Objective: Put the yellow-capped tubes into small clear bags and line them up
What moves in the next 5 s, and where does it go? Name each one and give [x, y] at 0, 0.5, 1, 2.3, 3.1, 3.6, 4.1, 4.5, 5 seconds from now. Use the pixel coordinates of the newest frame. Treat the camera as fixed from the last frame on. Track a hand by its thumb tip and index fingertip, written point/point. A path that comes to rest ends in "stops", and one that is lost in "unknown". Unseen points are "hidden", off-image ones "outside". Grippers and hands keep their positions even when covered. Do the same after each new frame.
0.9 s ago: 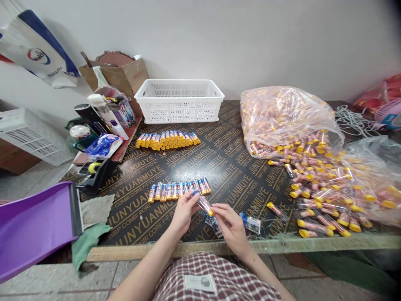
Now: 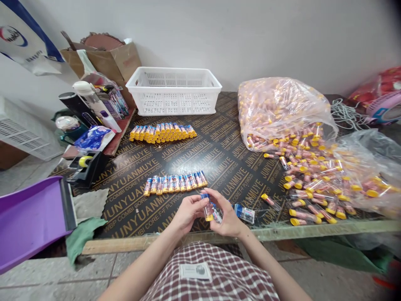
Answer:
yellow-capped pink tube: [207, 207] [208, 207] [207, 207] [208, 176] stops
yellow-capped pink tube: [269, 201] [269, 201] [269, 201] [266, 197] [213, 193] [207, 196] [202, 197] [209, 207] [210, 207]
small clear bag with blue top: [206, 203] [207, 203] [206, 203] [206, 174] stops
small clear bag with blue top: hidden hidden hidden [210, 203] [192, 186] [194, 188] [197, 192] [208, 202] [209, 202]
left hand: [210, 200]/[211, 201] [212, 201]/[212, 202] [208, 198]/[210, 201] [206, 207]/[206, 209] [189, 181]/[189, 185] [190, 182]/[192, 187] [194, 185]/[195, 188] [210, 200]/[211, 205] [213, 203]/[213, 208]
right hand: [214, 219]/[206, 190] [215, 221]/[209, 190] [215, 218]/[209, 188] [264, 196]/[258, 185] [221, 203]/[217, 194] [216, 206]/[209, 197] [215, 208]/[207, 201] [213, 217]/[213, 188] [214, 219]/[213, 190]

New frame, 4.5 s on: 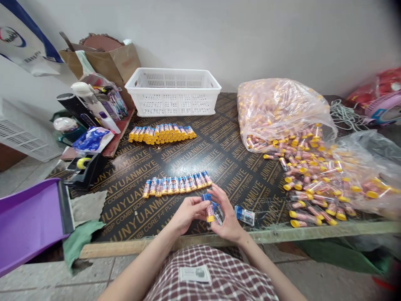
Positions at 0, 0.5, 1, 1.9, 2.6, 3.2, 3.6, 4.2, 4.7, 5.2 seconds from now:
yellow-capped pink tube: [209, 209] [210, 209] [209, 208] [210, 178] stops
yellow-capped pink tube: hidden hidden hidden hidden hidden hidden hidden [255, 199] [230, 195] [212, 196]
small clear bag with blue top: [208, 204] [208, 204] [208, 203] [209, 175] stops
small clear bag with blue top: hidden hidden hidden hidden hidden hidden [212, 211] [210, 209] [200, 191] [194, 190]
left hand: [210, 202]/[211, 208] [213, 205]/[212, 210] [211, 204]/[212, 209] [152, 183]/[144, 186] [161, 183]/[161, 177] [183, 200]/[183, 199] [209, 211]/[207, 208] [205, 212]/[204, 214] [201, 193]/[196, 191] [190, 184]/[190, 189]
right hand: [213, 219]/[213, 190] [214, 222]/[213, 192] [212, 221]/[213, 191] [209, 187]/[208, 176] [235, 185]/[235, 176] [265, 156]/[274, 153] [274, 158]/[277, 157] [254, 199]/[255, 190] [232, 199]/[233, 191] [218, 206]/[215, 196]

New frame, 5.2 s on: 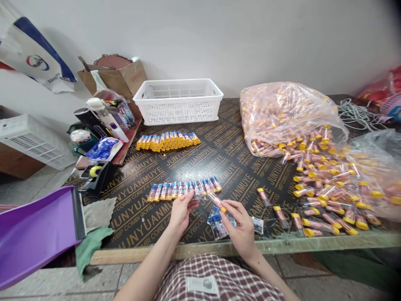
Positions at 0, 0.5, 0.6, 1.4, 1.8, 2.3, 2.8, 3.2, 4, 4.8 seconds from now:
yellow-capped pink tube: [217, 202] [210, 208] [212, 215] [217, 217] [218, 212] [218, 181] stops
yellow-capped pink tube: [264, 197] [264, 197] [264, 197] [264, 197] [264, 197] [264, 197] [262, 192] [242, 192] [214, 202] [214, 216]
small clear bag with blue top: [199, 196] [204, 200] [211, 209] [215, 212] [216, 208] [216, 179] stops
small clear bag with blue top: hidden hidden hidden hidden hidden [215, 216] [217, 214] [216, 214] [198, 196] [214, 211]
left hand: [195, 191]/[195, 196] [206, 198]/[206, 194] [213, 205]/[214, 205] [220, 213]/[220, 215] [215, 206]/[217, 211] [216, 221]/[211, 216] [214, 218]/[214, 221] [214, 211]/[210, 212] [195, 190]/[196, 196] [218, 212]/[218, 215]
right hand: [224, 213]/[220, 203] [220, 218]/[213, 204] [219, 224]/[217, 198] [222, 231]/[219, 198] [224, 220]/[219, 191] [218, 190]/[208, 171] [258, 189]/[257, 181] [243, 191]/[240, 185] [223, 214]/[218, 205] [220, 229]/[214, 198]

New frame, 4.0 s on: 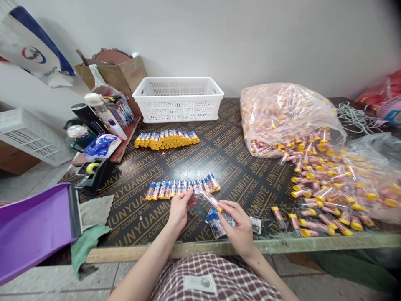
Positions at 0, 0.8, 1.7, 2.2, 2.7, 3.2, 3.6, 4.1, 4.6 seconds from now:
yellow-capped pink tube: [213, 201] [214, 215] [204, 181] [206, 182] stops
yellow-capped pink tube: [279, 217] [279, 217] [279, 217] [279, 217] [276, 211] [230, 195] [219, 199] [224, 199] [216, 199]
small clear bag with blue top: [197, 195] [213, 210] [203, 181] stops
small clear bag with blue top: hidden hidden hidden [214, 217] [214, 215] [207, 200] [201, 196] [206, 223] [203, 227]
small clear bag with blue top: hidden hidden hidden hidden hidden hidden hidden [209, 217] [198, 193]
left hand: [194, 189]/[195, 194] [217, 211]/[217, 215] [212, 185]/[207, 181] [212, 190]/[209, 191] [210, 218]/[209, 220] [207, 203]/[201, 197] [199, 193]/[198, 199] [203, 214]/[203, 216] [194, 188]/[192, 192]
right hand: [222, 214]/[217, 204] [219, 228]/[213, 197] [231, 200]/[237, 180] [228, 190]/[227, 176] [273, 207]/[271, 199] [238, 201]/[235, 194] [228, 208]/[224, 200] [232, 208]/[229, 200] [225, 211]/[222, 202]

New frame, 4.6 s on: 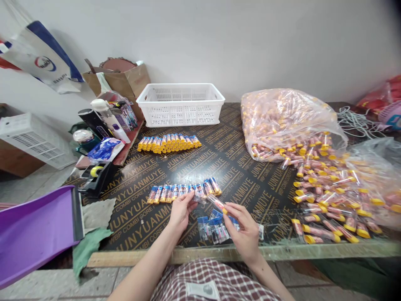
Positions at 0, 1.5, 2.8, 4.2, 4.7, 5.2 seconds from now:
yellow-capped pink tube: [217, 203] [218, 220] hidden hidden hidden hidden
yellow-capped pink tube: [298, 228] [298, 228] [301, 223] [212, 209] [218, 221] [219, 221]
small clear bag with blue top: [204, 227] [204, 227] [207, 228] [204, 202] [217, 215] [218, 215]
small clear bag with blue top: [200, 197] [215, 215] hidden hidden hidden hidden
left hand: [196, 192]/[194, 196] [219, 214]/[219, 217] [204, 222]/[201, 220] [200, 196]/[201, 198] [220, 214]/[221, 217] [222, 216]/[221, 219]
right hand: [227, 216]/[223, 206] [223, 234]/[220, 201] [288, 216]/[292, 210] [223, 222]/[216, 213] [223, 232]/[221, 201] [224, 235]/[223, 201]

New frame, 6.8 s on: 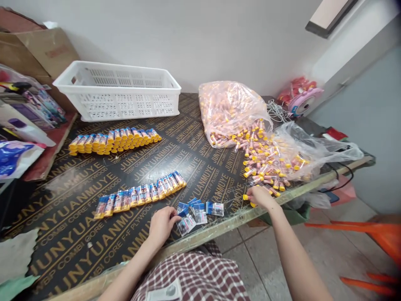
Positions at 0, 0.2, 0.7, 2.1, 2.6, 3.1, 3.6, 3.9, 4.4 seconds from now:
yellow-capped pink tube: [249, 198] [239, 192] [189, 197] [172, 218] [170, 219] [145, 189] hidden hidden hidden
yellow-capped pink tube: hidden hidden [248, 205] [248, 205] [248, 205] [248, 205] [248, 205] [260, 204] [242, 192]
small clear bag with blue top: [184, 222] [183, 220] [170, 199] [176, 211] [175, 211] [146, 188] hidden hidden hidden
small clear bag with blue top: hidden hidden hidden hidden hidden [184, 221] [184, 221] [184, 221] [180, 212]
left hand: [178, 216]/[176, 220] [177, 216]/[177, 219] [174, 202]/[169, 197] [182, 208]/[184, 212] [183, 207]/[185, 211] [165, 188]/[159, 186] [172, 199]/[168, 202] [179, 215]/[176, 219] [178, 210]/[173, 213]
right hand: [251, 198]/[249, 199] [241, 194]/[238, 192] [201, 199]/[200, 191] [188, 225]/[182, 196] [188, 225]/[184, 195] [193, 211]/[199, 182] [245, 192]/[243, 185] [258, 203]/[254, 199] [247, 190]/[245, 190]

